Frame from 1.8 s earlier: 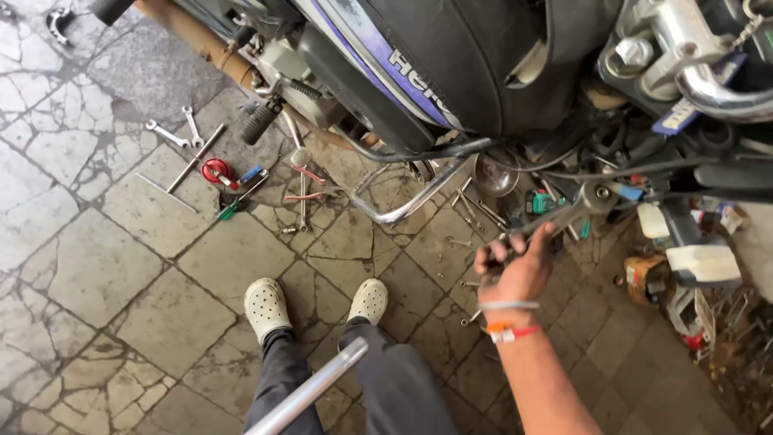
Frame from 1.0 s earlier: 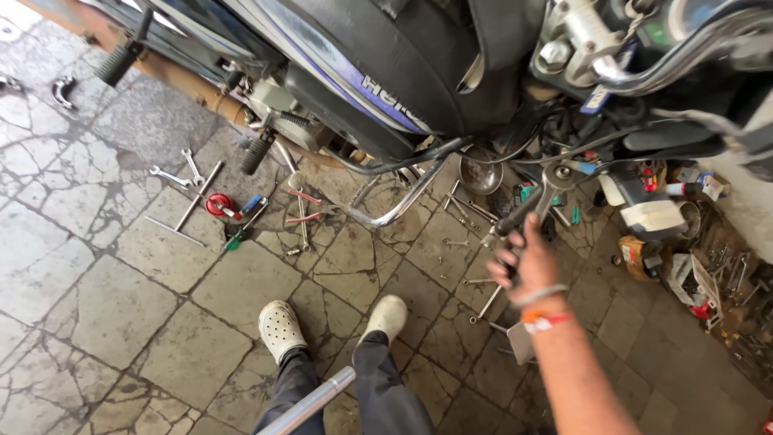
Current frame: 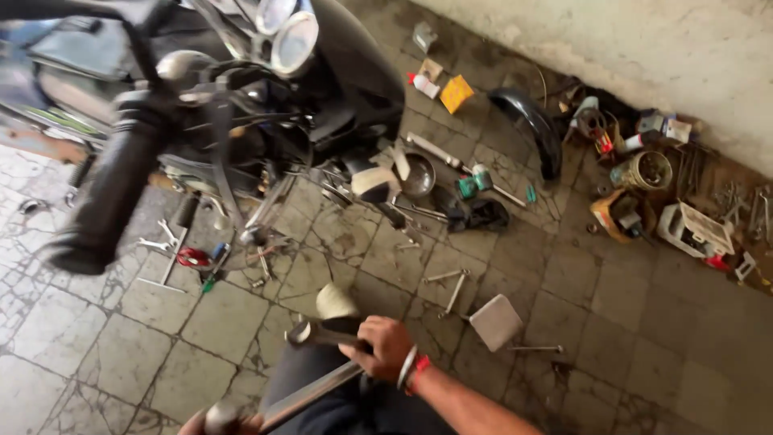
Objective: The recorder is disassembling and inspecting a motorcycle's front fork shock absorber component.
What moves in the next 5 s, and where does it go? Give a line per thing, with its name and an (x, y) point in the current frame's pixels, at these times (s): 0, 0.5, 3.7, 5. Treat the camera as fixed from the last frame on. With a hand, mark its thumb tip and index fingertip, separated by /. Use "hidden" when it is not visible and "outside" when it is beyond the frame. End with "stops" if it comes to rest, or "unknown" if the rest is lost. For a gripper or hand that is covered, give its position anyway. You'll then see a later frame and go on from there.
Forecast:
large open-end wrench: (336, 338) (491, 283) hidden hidden
offset ring spanner: (455, 294) (455, 294) hidden (315, 159)
right hand: (344, 346)/(368, 349) (491, 287)/(488, 272) (408, 244)/(404, 244) (317, 179)/(318, 165)

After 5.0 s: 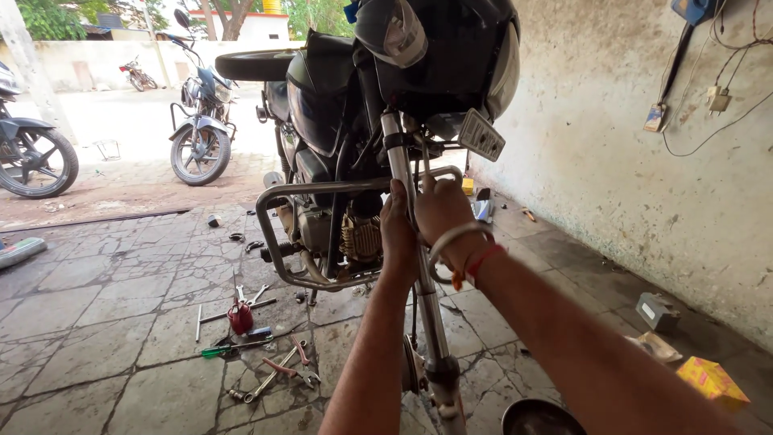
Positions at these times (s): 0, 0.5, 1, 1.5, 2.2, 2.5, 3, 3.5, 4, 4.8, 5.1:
offset ring spanner: (428, 175) (427, 189) (431, 188) (438, 192) (441, 172) (435, 182) (429, 213) (419, 204) (436, 188) (418, 207) (433, 169)
left hand: (392, 186)/(415, 190) (389, 177)/(423, 200) (393, 178)/(421, 204) (388, 175)/(409, 209) (379, 180)/(402, 216) (382, 185)/(401, 223) (382, 185)/(411, 203) (380, 187)/(415, 200) (380, 182)/(408, 222) (380, 183)/(405, 227) (379, 183)/(402, 228)
right hand: (416, 214)/(429, 195) (424, 197)/(433, 223) (430, 201)/(438, 234) (443, 207)/(445, 226) (435, 166)/(437, 179) (428, 172)/(431, 200) (423, 169)/(424, 184) (411, 163)/(409, 175) (423, 172)/(428, 189) (412, 160)/(408, 179) (423, 173)/(426, 174)

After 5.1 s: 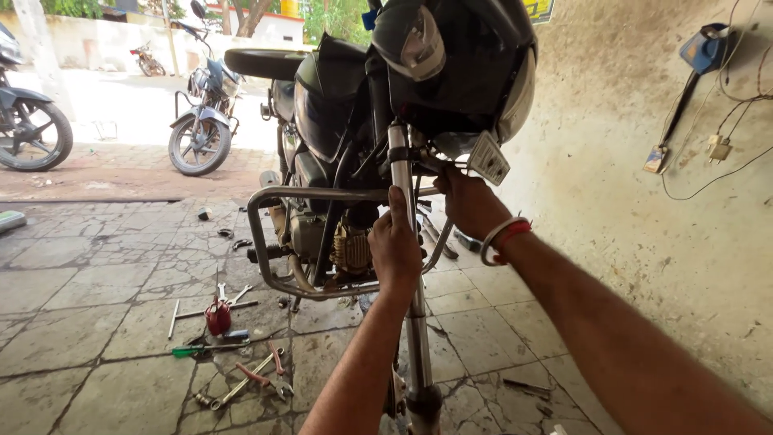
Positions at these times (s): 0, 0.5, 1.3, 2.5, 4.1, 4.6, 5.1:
offset ring spanner: (449, 181) (435, 223) (437, 221) (514, 389) outside outside hidden
front fork shock absorber leg: (414, 312) (414, 312) (414, 312) (433, 378) hidden hidden (420, 403)
left hand: (394, 190)/(412, 240) (394, 191)/(409, 241) (394, 191)/(410, 240) (459, 266)/(434, 288) unknown
right hand: (439, 185)/(441, 186) (428, 171)/(428, 194) (426, 174)/(427, 196) (512, 341)/(507, 361) outside outside outside

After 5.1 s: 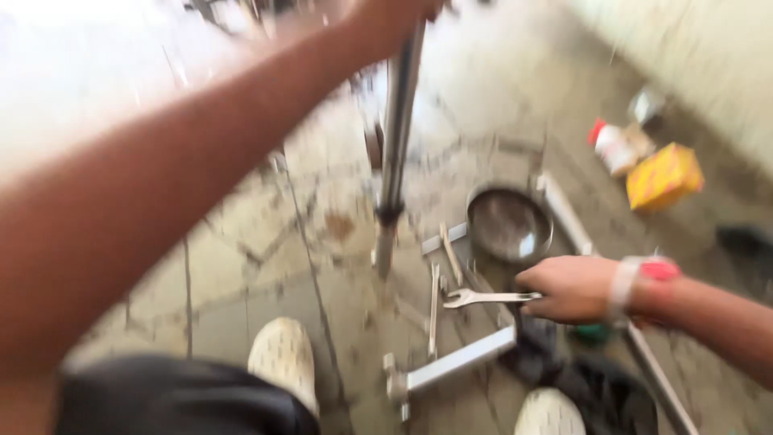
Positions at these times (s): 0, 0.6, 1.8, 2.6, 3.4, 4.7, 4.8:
large open-end wrench: (505, 297) outside (650, 10) (595, 51) outside outside outside
front fork shock absorber leg: (396, 139) (405, 169) (425, 173) (439, 186) (526, 201) (467, 174) (429, 193)
fork cap bolt: hidden outside outside outside (762, 25) outside outside
left hand: outside outside (536, 54)/(492, 51) (570, 9)/(563, 5) (703, 137)/(681, 123) (616, 33)/(595, 40) outside/(546, 13)
right hand: (528, 314)/(529, 299) (688, 71)/(670, 2) (702, 87)/(683, 20) (486, 19)/outside outside (310, 24)/(234, 4) (451, 85)/(449, 76)

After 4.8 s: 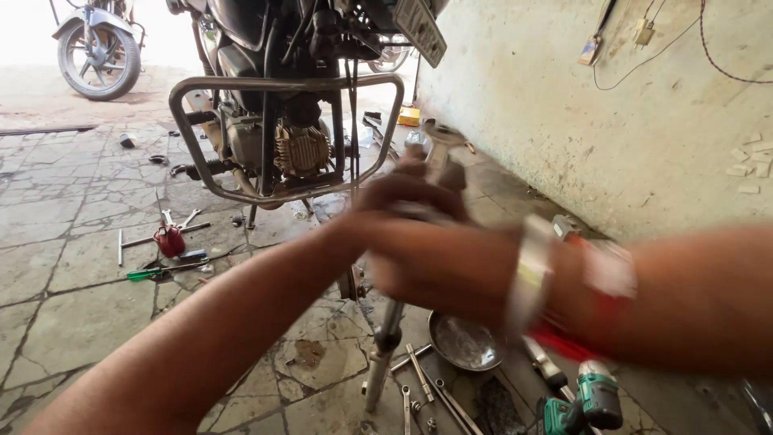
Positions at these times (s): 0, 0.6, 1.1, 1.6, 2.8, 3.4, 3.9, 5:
large open-end wrench: (429, 181) (517, 140) (526, 170) (534, 200) hidden hidden hidden hidden
front fork shock absorber leg: (394, 308) (437, 303) (421, 285) (408, 284) (415, 293) (425, 286) stops
fork cap bolt: (443, 130) (505, 183) (471, 160) (437, 137) (444, 152) (456, 143) (468, 147) (471, 160)
left hand: (459, 176)/(451, 186) (515, 244)/(495, 216) (482, 187)/(472, 195) (458, 186)/(456, 194) (459, 190)/(446, 205) (469, 188)/(456, 206) (474, 204)/(464, 217) (480, 206)/(474, 221)
right hand: (396, 235)/(394, 230) (528, 109)/(525, 112) (466, 183)/(494, 160) (568, 216)/(580, 212) (464, 226)/(460, 221) (442, 157)/(461, 155) (456, 172)/(443, 145) (477, 175)/(456, 160)

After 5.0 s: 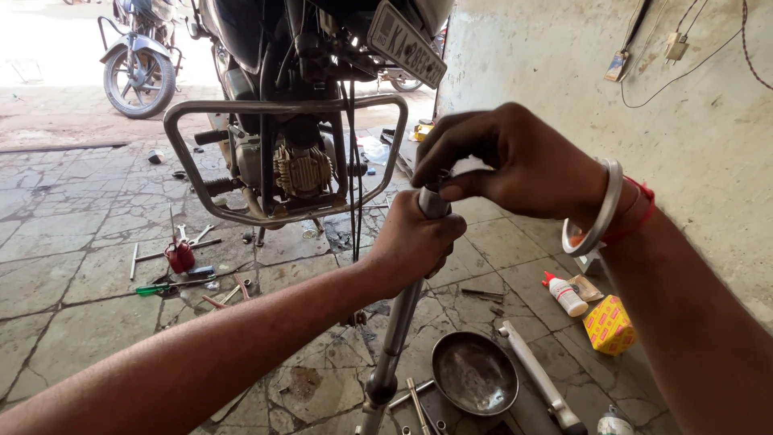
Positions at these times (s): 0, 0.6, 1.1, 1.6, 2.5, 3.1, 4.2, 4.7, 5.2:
front fork shock absorber leg: (402, 314) (403, 315) (405, 315) (403, 315) (401, 313) (400, 316) (400, 318) (395, 314) (378, 322)
fork cap bolt: (437, 179) (440, 182) (442, 184) (441, 180) (433, 178) (437, 177) (485, 217) hidden hidden
left hand: (461, 225)/(452, 243) (462, 225)/(468, 229) (463, 225)/(466, 231) (463, 224)/(470, 210) (457, 220)/(444, 238) (458, 223)/(445, 235) (452, 221)/(437, 231) (447, 215)/(430, 223) (436, 228)/(416, 247)
right hand: (443, 194)/(420, 178) (442, 205)/(417, 181) (455, 199)/(425, 184) (464, 189)/(427, 177) (440, 183)/(428, 170) (438, 202)/(402, 185) (477, 230)/(477, 221) outside (452, 78)/(425, 107)

